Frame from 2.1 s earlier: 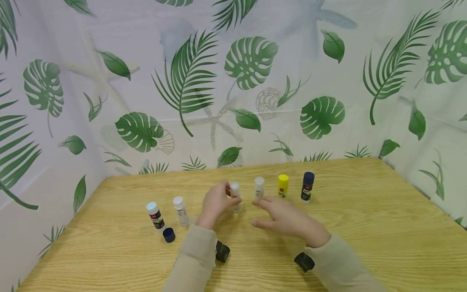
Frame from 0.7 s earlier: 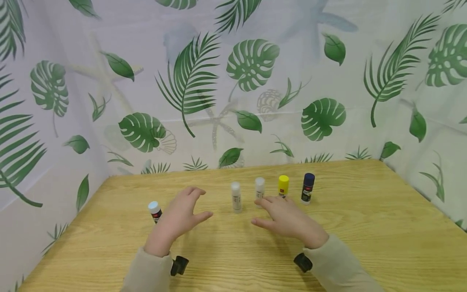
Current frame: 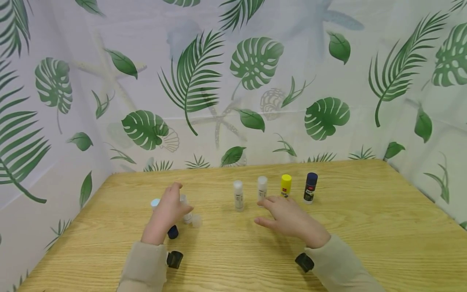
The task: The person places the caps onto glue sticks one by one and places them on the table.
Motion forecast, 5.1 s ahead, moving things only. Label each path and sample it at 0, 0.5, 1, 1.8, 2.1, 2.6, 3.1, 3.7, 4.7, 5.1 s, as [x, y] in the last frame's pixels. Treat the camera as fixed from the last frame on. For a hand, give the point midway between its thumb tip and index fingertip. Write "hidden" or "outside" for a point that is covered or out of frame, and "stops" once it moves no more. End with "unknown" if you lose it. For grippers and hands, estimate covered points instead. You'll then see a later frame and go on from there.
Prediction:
white glue stick: [185, 208] [185, 208] [186, 209] [185, 204] [184, 202] [185, 198] [183, 191] [178, 188] [182, 190] [186, 192]
left hand: [199, 191] [197, 197] [198, 202] [198, 198] [197, 197] [199, 191] [197, 182] [194, 181] [197, 185] [200, 186]
right hand: [260, 206] [261, 206] [261, 206] [261, 207] [260, 207] [254, 205] [244, 202] [213, 195] [204, 217] [213, 220]

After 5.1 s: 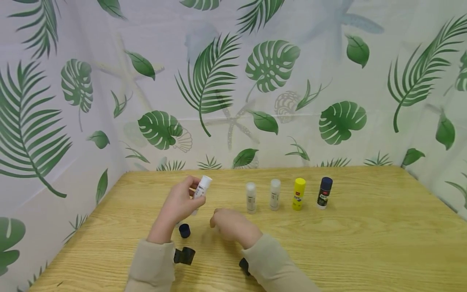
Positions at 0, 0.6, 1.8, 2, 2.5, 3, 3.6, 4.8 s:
white glue stick: [201, 192] [207, 194] [230, 209] [231, 209] [231, 210] [232, 210] [235, 207] [236, 204]
translucent glue cap: hidden [228, 222] [247, 203] [247, 203] [248, 203] [246, 206] [247, 201] [246, 196]
left hand: [214, 187] [220, 191] [243, 206] [243, 206] [244, 206] [245, 206] [246, 203] [248, 199]
right hand: [225, 222] [235, 215] [256, 199] [255, 199] [255, 199] [255, 200] [256, 197] [256, 190]

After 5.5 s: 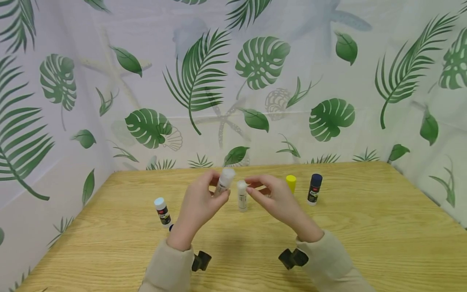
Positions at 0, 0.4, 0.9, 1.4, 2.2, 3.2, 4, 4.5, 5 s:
white glue stick: [223, 185] [215, 166] [222, 174] [223, 190] [219, 198] stops
translucent glue cap: [228, 174] [214, 154] [222, 165] [221, 182] [217, 188] stops
left hand: [235, 182] [227, 164] [232, 170] [231, 187] [228, 193] [223, 174] [190, 187] [180, 200] [177, 208]
right hand: [252, 183] [254, 182] [254, 183] [253, 185] [247, 194] [245, 204] [245, 205] stops

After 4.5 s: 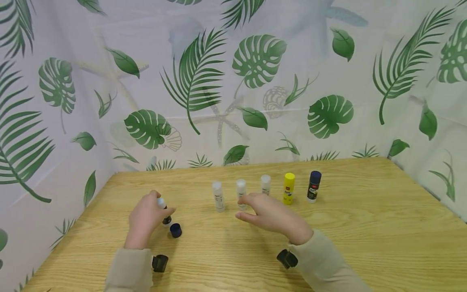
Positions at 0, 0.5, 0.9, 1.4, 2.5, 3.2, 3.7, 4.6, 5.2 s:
dark-labelled glue stick: [165, 213] [164, 213] [163, 212] [160, 199] [147, 203] [150, 203] [152, 204] [164, 204] [177, 205]
navy blue glue cap: [176, 230] [176, 230] [176, 230] [176, 230] [176, 230] [179, 233] [184, 242] [209, 215] [230, 206]
left hand: [180, 199] [177, 208] [177, 206] [176, 199] [170, 199] [173, 201] [175, 201] [187, 201] [201, 201]
right hand: [243, 205] [243, 206] [243, 206] [242, 207] [188, 221] [185, 229] [193, 236] [214, 211] [232, 203]

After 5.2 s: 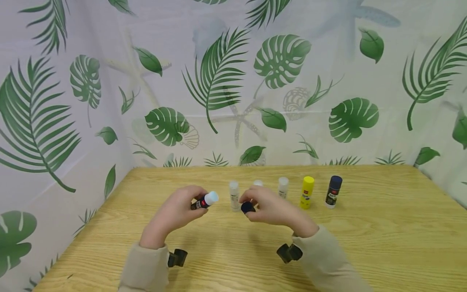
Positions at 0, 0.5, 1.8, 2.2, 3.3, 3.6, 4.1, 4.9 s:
dark-labelled glue stick: [201, 204] [207, 204] [214, 205] [214, 205] [216, 206] [217, 206] [218, 208] [217, 202]
navy blue glue cap: [247, 208] [241, 202] [236, 200] [236, 199] [236, 200] [235, 201] [234, 202] [232, 196]
left hand: [218, 201] [223, 200] [227, 202] [228, 202] [230, 202] [230, 203] [232, 203] [231, 198]
right hand: [249, 204] [245, 197] [243, 196] [244, 195] [243, 196] [243, 196] [242, 197] [243, 192]

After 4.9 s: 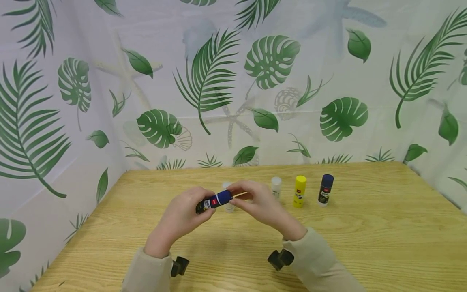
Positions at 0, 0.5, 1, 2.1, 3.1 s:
dark-labelled glue stick: [210, 204] [210, 203] [213, 194] [195, 179] [203, 198]
navy blue glue cap: [225, 197] [226, 196] [226, 184] [193, 168] [200, 188]
left hand: [224, 199] [226, 197] [225, 188] [207, 175] [215, 192]
right hand: [235, 192] [237, 191] [240, 185] [268, 195] [264, 203]

